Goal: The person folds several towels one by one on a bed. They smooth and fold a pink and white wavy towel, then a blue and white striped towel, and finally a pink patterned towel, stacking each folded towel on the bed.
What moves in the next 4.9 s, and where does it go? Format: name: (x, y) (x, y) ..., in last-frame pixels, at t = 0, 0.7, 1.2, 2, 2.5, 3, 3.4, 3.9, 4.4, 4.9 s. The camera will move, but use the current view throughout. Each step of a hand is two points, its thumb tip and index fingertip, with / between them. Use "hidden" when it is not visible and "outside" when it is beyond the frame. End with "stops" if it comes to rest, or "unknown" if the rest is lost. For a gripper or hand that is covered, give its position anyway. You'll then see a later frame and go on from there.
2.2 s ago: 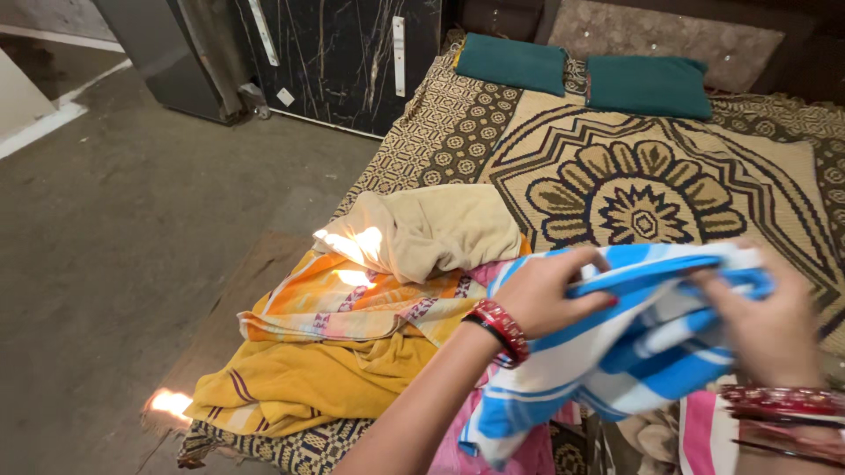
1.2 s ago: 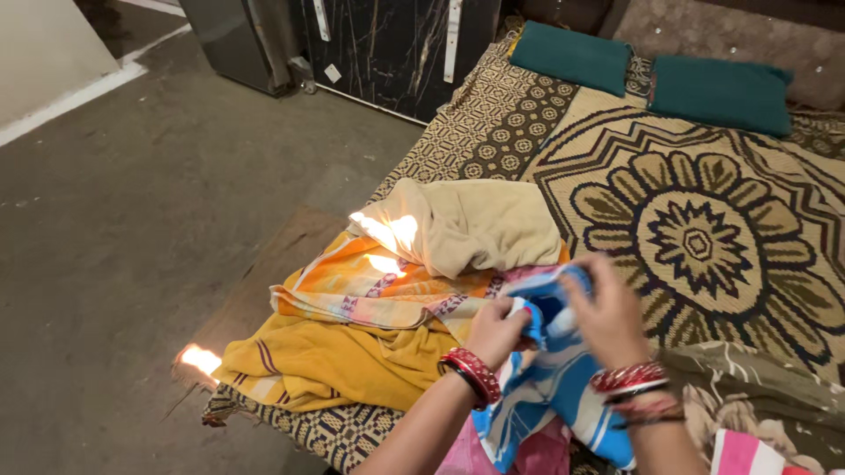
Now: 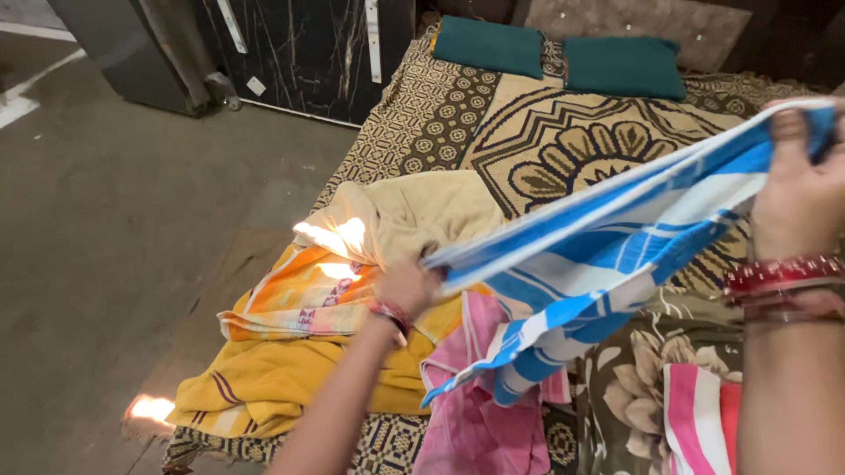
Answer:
blue and white striped towel: (614, 257) (651, 252) (500, 319) (484, 371) (493, 356) (514, 331) (535, 246) (554, 206) (524, 144) (471, 341)
left hand: (438, 267)/(432, 245) (375, 204)/(378, 199) (416, 223)/(414, 234) (496, 270)/(496, 272) (507, 289)/(490, 260) (507, 297)/(483, 294) (529, 162)/(521, 123) (518, 86)/(521, 63) unknown
right hand: (785, 106)/(784, 110) (740, 170)/(737, 165) (630, 200)/(652, 193) (503, 285)/(503, 241) (537, 254)/(549, 225) (610, 221)/(621, 199) (693, 171)/(696, 153) (736, 105)/(720, 108) (696, 59)/(698, 54) (558, 454)/(548, 441)

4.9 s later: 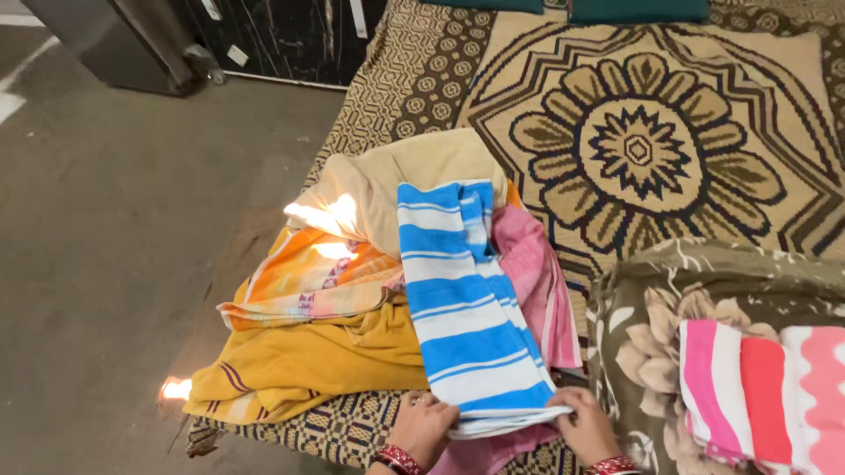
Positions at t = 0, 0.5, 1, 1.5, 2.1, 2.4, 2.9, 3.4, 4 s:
blue and white striped towel: (469, 310) (472, 319) (465, 322) (454, 321) (455, 293) (459, 281) (461, 268) (461, 261) (458, 255)
left hand: (451, 423)/(456, 418) (454, 461)/(456, 455) outside/(469, 460) (486, 473)/(479, 460) (469, 321)/(474, 315) (452, 248)/(458, 243) (451, 198)/(455, 188) (461, 199)/(458, 190) (473, 186)/(469, 178)
right hand: (563, 411)/(553, 400) (558, 437)/(560, 426) (549, 441)/(543, 426) (526, 378)/(513, 366) (512, 305)/(508, 294) (502, 262)/(495, 251) (486, 229)/(475, 215) (482, 216)/(478, 214) (470, 221)/(488, 203)

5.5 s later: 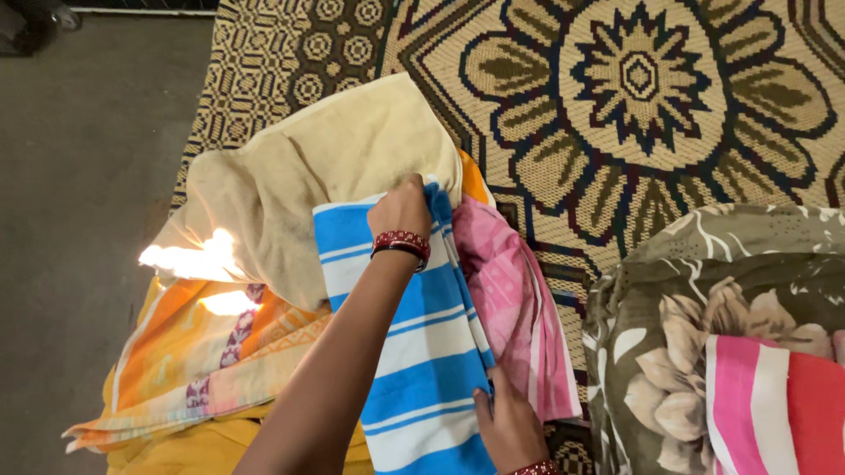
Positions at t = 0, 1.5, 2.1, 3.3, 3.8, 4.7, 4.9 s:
blue and white striped towel: (416, 336) (413, 339) (423, 351) (418, 369) (424, 348) (424, 341) (423, 338)
left hand: (412, 195)/(416, 193) (483, 350)/(470, 299) outside/(495, 442) outside outside outside outside
right hand: (476, 387)/(487, 369) (494, 465)/(499, 439) outside/(522, 463) outside outside outside/(529, 468) outside/(532, 464)

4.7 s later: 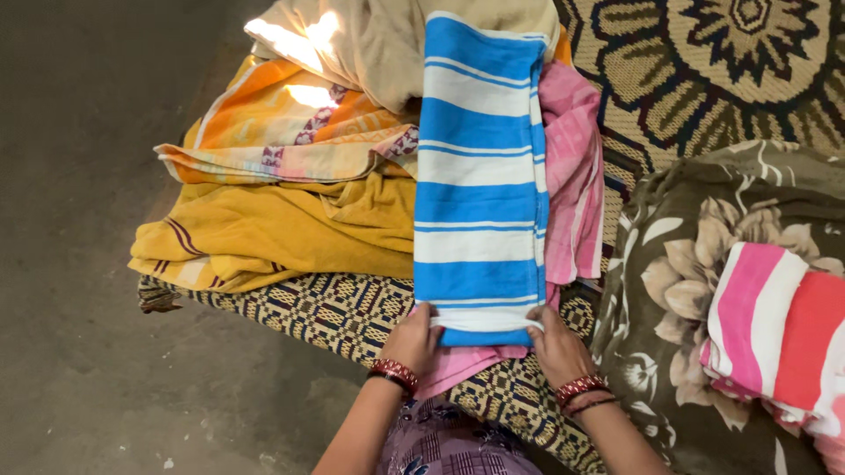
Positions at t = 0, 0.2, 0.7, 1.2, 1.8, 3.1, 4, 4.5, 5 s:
blue and white striped towel: (482, 185) (482, 182) (479, 183) (479, 181) (479, 174) (481, 211) (485, 200) (486, 221) (486, 230)
left hand: (442, 327)/(434, 317) (439, 319)/(440, 306) (449, 327)/(451, 313) (446, 311)/(442, 310) (450, 300)/(449, 284) (478, 328)/(477, 306) (481, 316)/(478, 288) (477, 322)/(470, 310) (476, 325)/(472, 313)
right hand: (531, 325)/(536, 316) (529, 319)/(541, 310) (510, 344)/(513, 316) (520, 312)/(525, 305) (519, 310)/(513, 292) (512, 330)/(500, 314) (506, 313)/(497, 290) (494, 337)/(496, 300) (494, 325)/(501, 309)

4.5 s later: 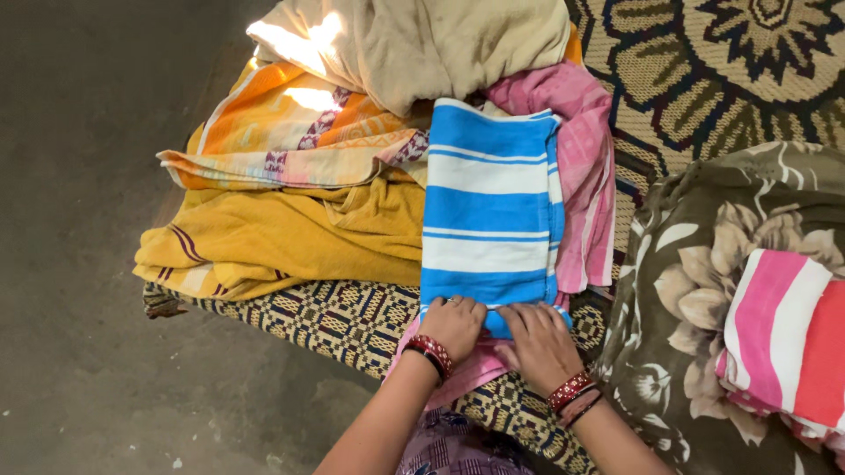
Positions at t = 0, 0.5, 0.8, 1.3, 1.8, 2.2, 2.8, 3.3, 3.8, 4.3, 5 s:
blue and white striped towel: (491, 222) (491, 231) (491, 233) (492, 242) (490, 254) (487, 260) (479, 276) (476, 285) (470, 298) (468, 305) (471, 308)
left hand: (483, 325)/(475, 312) (482, 328)/(478, 315) (489, 334)/(476, 310) (485, 327)/(480, 312) (486, 325)/(483, 313) (493, 340)/(481, 313) (498, 335)/(478, 315) (481, 343)/(472, 315) (470, 332)/(466, 310) (464, 334)/(463, 312) (467, 322)/(471, 294)
right hand: (500, 342)/(502, 304) (500, 329)/(508, 312) (506, 338)/(499, 305) (492, 347)/(507, 305) (499, 338)/(504, 312) (502, 342)/(502, 312) (506, 347)/(504, 306) (497, 336)/(500, 305) (490, 341)/(491, 314) (485, 353)/(485, 312) (492, 345)/(491, 307)

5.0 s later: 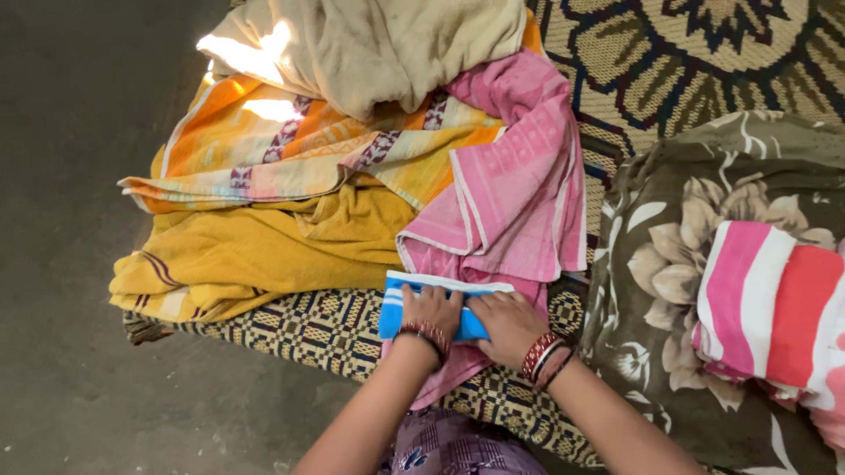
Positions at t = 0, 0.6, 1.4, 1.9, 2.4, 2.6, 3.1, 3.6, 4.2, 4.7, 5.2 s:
blue and white striped towel: (452, 310) (459, 322) (461, 332) (484, 378) (624, 464) outside outside outside outside outside outside
left hand: (450, 324)/(451, 295) (454, 324)/(464, 297) (442, 330)/(423, 301) (483, 316)/(467, 295) (625, 342)/(609, 310) (768, 385)/(736, 327) outside outside outside outside outside
right hand: (475, 345)/(472, 307) (466, 332)/(481, 302) (474, 336)/(487, 320) (495, 369)/(487, 364) (612, 435)/(583, 388) (696, 465)/(664, 409) (844, 421)/(807, 385) outside outside/(844, 371) outside outside

